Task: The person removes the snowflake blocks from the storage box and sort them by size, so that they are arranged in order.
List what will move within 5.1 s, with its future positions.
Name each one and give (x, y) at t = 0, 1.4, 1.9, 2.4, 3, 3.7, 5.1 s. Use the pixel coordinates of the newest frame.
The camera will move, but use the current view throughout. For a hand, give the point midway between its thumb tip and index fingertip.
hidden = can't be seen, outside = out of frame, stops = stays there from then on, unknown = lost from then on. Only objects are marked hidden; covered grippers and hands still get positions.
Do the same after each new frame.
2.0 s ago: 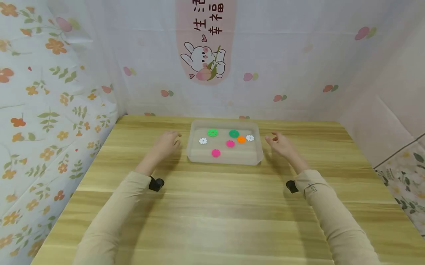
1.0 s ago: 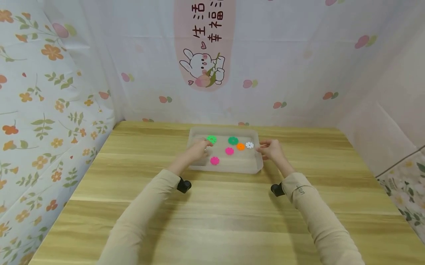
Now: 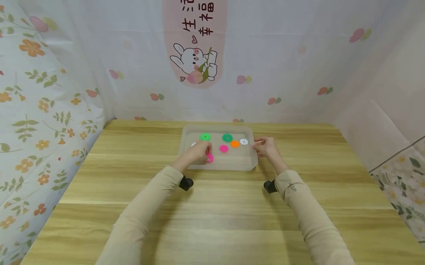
pink snowflake block: (209, 158) (235, 165) (248, 183) (252, 192) stops
pink snowflake block: (224, 149) (224, 149) (224, 149) (224, 149) (224, 149) (224, 149) (234, 157)
left hand: (210, 158) (236, 163) (249, 180) (255, 188) (243, 158) (225, 148) (236, 156)

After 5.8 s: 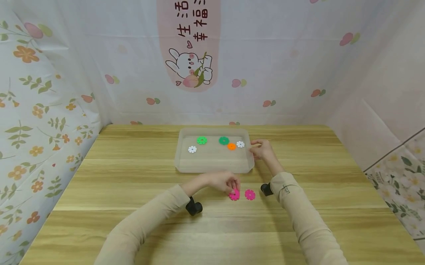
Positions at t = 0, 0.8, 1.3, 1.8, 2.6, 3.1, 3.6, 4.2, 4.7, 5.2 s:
orange snowflake block: (232, 146) (232, 146) (232, 146) (231, 148) (230, 149) (233, 146) (228, 154) (220, 180) (220, 195) (220, 196)
left hand: (237, 193) (243, 178) (238, 148) (234, 146) (231, 146) (234, 144) (228, 152) (223, 178) (224, 193) (223, 194)

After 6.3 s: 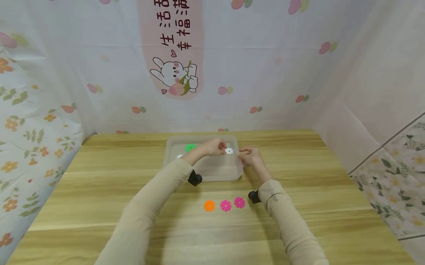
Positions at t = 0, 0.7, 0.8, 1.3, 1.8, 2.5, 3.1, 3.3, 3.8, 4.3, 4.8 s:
white snowflake block: (229, 151) (230, 151) (230, 151) (229, 151) (227, 147) (209, 163) (193, 189) (191, 197) (191, 205) stops
left hand: (228, 151) (230, 151) (231, 152) (228, 148) (228, 145) (211, 161) (196, 186) (194, 195) (194, 202) (195, 179) (187, 152)

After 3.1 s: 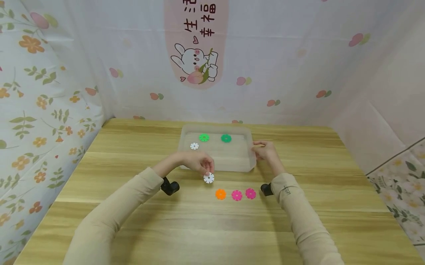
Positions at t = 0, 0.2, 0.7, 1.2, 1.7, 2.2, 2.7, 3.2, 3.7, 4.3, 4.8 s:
white snowflake block: (209, 177) (206, 185) (205, 193) stops
white snowflake block: (194, 146) (194, 146) (194, 146) (194, 146) (194, 146) (195, 147) (195, 145) (198, 144) (197, 154) (190, 185) (190, 192)
left hand: (211, 175) (208, 183) (208, 190) (210, 168) (201, 142) (196, 147) (196, 146) (199, 143) (198, 153) (193, 181) (194, 189)

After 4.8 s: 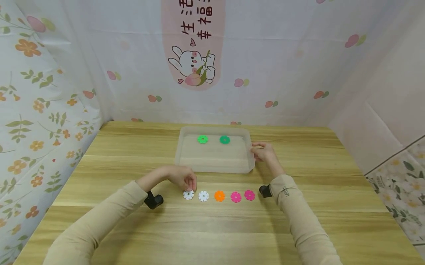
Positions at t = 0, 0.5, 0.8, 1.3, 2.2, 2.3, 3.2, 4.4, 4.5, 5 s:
large dark green snowflake block: (224, 140) (224, 140) (224, 140) (224, 140) (224, 140) (225, 141) (221, 149) (226, 150) (225, 150) (217, 151)
left hand: (192, 192) (201, 185) (206, 173) (219, 153) (228, 143) (228, 143) (222, 149) (227, 148) (226, 148) (219, 149)

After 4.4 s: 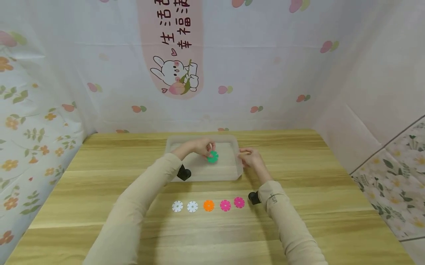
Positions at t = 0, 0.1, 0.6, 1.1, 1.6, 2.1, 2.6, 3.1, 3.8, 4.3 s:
large dark green snowflake block: (212, 157) (212, 157) (204, 158) (190, 163) (165, 188) (159, 204) (162, 209) stops
left hand: (215, 155) (213, 155) (205, 157) (191, 162) (167, 183) (162, 199) (167, 189) (183, 155) (193, 148) (193, 152)

